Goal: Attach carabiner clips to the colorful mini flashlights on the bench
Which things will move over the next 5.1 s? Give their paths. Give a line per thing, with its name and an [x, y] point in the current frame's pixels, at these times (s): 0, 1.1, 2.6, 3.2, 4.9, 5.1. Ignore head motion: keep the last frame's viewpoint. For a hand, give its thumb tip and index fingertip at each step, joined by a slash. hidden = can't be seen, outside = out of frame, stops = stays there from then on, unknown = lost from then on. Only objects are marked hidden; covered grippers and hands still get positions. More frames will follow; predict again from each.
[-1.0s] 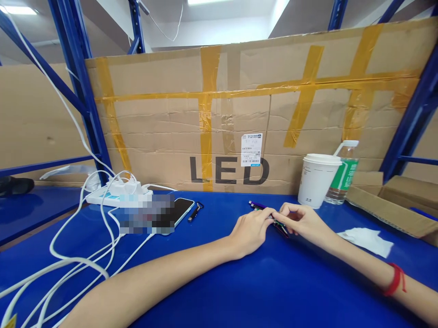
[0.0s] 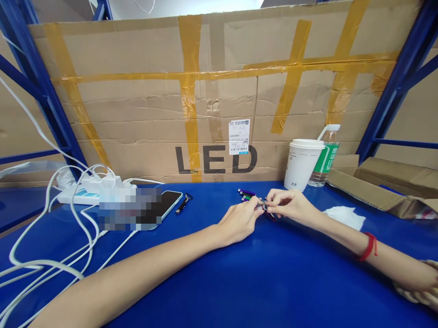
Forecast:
mini flashlight with carabiner clip: [261, 205] [258, 202] [261, 205] [259, 201] [238, 194] [239, 194]
left hand: [262, 210]/[262, 212] [260, 205]/[264, 201] [261, 210]/[262, 211] [259, 202]/[264, 207] [237, 187]/[233, 204] [241, 191]/[236, 204]
right hand: [266, 211]/[274, 213] [259, 202]/[271, 209] [264, 212]/[275, 215] [262, 201]/[267, 206] [252, 219]/[244, 208] [251, 224]/[240, 215]

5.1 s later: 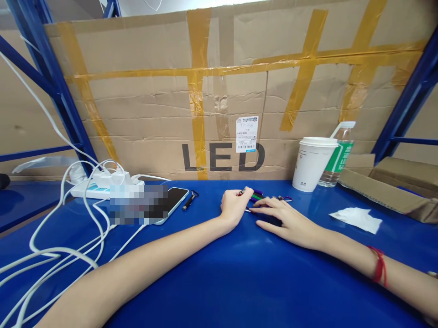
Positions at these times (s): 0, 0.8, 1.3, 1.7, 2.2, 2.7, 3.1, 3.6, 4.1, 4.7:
mini flashlight with carabiner clip: [246, 192] [234, 192] [235, 191] [234, 190] [235, 191] [259, 197] [267, 204] [273, 210] [259, 195] [267, 196]
left hand: [249, 189]/[243, 202] [237, 199]/[236, 191] [238, 202]/[238, 196] [234, 200]/[237, 194] [237, 198]/[237, 195] [256, 202]/[262, 202] [256, 208]/[271, 206] [265, 209]/[275, 214] [267, 199]/[263, 196] [266, 198]/[270, 200]
right hand: [259, 223]/[248, 213] [264, 211]/[257, 209] [262, 213]/[256, 213] [261, 214]/[255, 215] [262, 214]/[255, 215] [263, 207]/[258, 199] [266, 202]/[258, 197] [265, 206]/[264, 203] [270, 193]/[268, 192] [272, 194]/[267, 192]

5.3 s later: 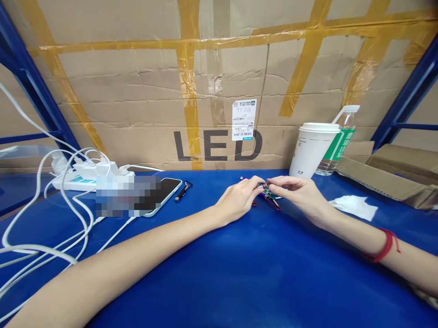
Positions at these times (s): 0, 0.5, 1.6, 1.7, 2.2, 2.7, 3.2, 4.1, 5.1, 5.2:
left hand: [263, 188]/[267, 187] [262, 189]/[265, 190] [260, 188]/[267, 184] [260, 187]/[266, 184] [263, 193]/[266, 193] [263, 199]/[262, 200] [263, 195]/[263, 194] [260, 190]/[266, 186] [262, 196]/[267, 195] [261, 196]/[267, 194]
right hand: [268, 187]/[267, 182] [266, 189]/[265, 180] [269, 187]/[265, 181] [269, 187]/[265, 180] [267, 195]/[269, 195] [268, 200]/[272, 200] [269, 195]/[267, 196] [269, 190]/[268, 192] [265, 194]/[275, 203] [265, 193]/[277, 203]

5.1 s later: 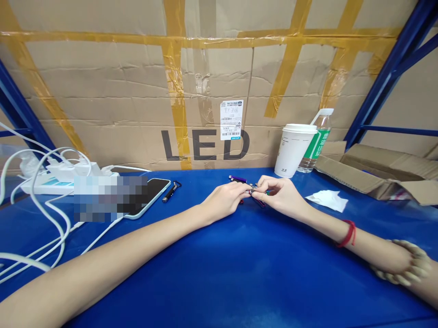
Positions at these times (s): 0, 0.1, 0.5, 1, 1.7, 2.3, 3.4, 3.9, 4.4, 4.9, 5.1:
mini flashlight with carabiner clip: [250, 191] [250, 190] [248, 189] [248, 188] [243, 188] [243, 191] [242, 187] [231, 174] [232, 181] [234, 183] [235, 186]
left hand: [248, 194]/[253, 193] [247, 193]/[253, 191] [248, 191]/[253, 190] [248, 190]/[253, 187] [241, 189]/[244, 192] [242, 193]/[247, 193] [242, 187]/[251, 187] [231, 175]/[233, 181] [235, 179]/[237, 184] [237, 183]/[242, 184] [238, 187]/[240, 190]
right hand: [250, 192]/[260, 200] [250, 191]/[261, 200] [249, 191]/[260, 198] [250, 190]/[260, 195] [244, 190]/[247, 194] [242, 193]/[256, 196] [245, 184]/[254, 192] [239, 205]/[231, 201] [238, 206]/[234, 207] [246, 187]/[243, 187] [243, 187]/[239, 183]

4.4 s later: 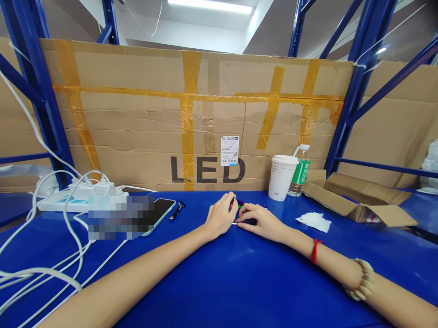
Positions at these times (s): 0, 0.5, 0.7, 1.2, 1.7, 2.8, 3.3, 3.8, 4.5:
mini flashlight with carabiner clip: [233, 202] [235, 203] [235, 207] [237, 211] [239, 211] [238, 213] [226, 199] [226, 203] [240, 206]
left hand: [236, 200]/[237, 205] [237, 203]/[241, 204] [238, 207]/[239, 210] [241, 213]/[242, 212] [244, 214]/[243, 215] [241, 216]/[242, 216] [228, 193]/[228, 202] [228, 204]/[228, 207] [245, 209]/[243, 208]
right hand: [238, 224]/[234, 226] [244, 207]/[242, 208] [243, 207]/[238, 204] [239, 210]/[239, 207] [240, 209]/[242, 208] [240, 213]/[239, 214] [235, 227]/[228, 217] [234, 229]/[232, 229] [248, 201]/[246, 201]

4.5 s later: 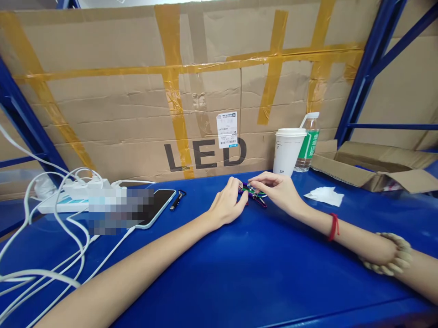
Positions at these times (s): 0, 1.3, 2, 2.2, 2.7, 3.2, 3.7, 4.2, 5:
mini flashlight with carabiner clip: [242, 190] [246, 184] [244, 186] [246, 188] [251, 193] [251, 193] [250, 191] [249, 189] [232, 179]
left hand: [247, 191]/[245, 191] [244, 190]/[251, 183] [244, 191]/[246, 180] [245, 191]/[249, 189] [249, 197]/[254, 197] [248, 197]/[251, 195] [249, 194]/[252, 193] [248, 195]/[256, 186] [232, 182]/[237, 180]
right hand: [250, 183]/[248, 183] [250, 182]/[251, 179] [247, 187]/[249, 183] [247, 188]/[250, 188] [253, 198]/[255, 199] [251, 197]/[258, 199] [249, 193]/[260, 198] [248, 187]/[261, 197] [245, 204]/[241, 203]

